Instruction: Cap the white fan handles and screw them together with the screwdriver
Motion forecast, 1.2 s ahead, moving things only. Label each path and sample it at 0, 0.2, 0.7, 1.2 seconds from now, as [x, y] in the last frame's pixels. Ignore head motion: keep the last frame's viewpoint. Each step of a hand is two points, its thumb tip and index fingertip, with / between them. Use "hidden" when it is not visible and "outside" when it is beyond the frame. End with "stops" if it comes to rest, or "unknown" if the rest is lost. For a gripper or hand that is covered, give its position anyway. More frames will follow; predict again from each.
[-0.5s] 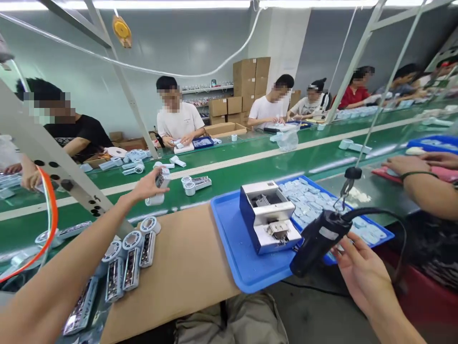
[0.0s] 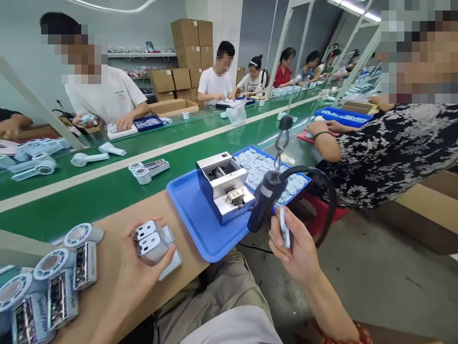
pair of white fan handles: [154, 246] [158, 245] [174, 246] [176, 241]
small white end cap: [284, 227] [213, 245] [162, 229] [174, 228]
small white end cap: hidden hidden [181, 217] [197, 210]
left hand: [172, 244]/[148, 223] [174, 245]/[155, 225] [183, 253]/[162, 234] [189, 242]/[167, 232]
right hand: [281, 213]/[278, 226] [209, 236]/[203, 238] [149, 231]/[151, 232] [187, 191]/[198, 206]

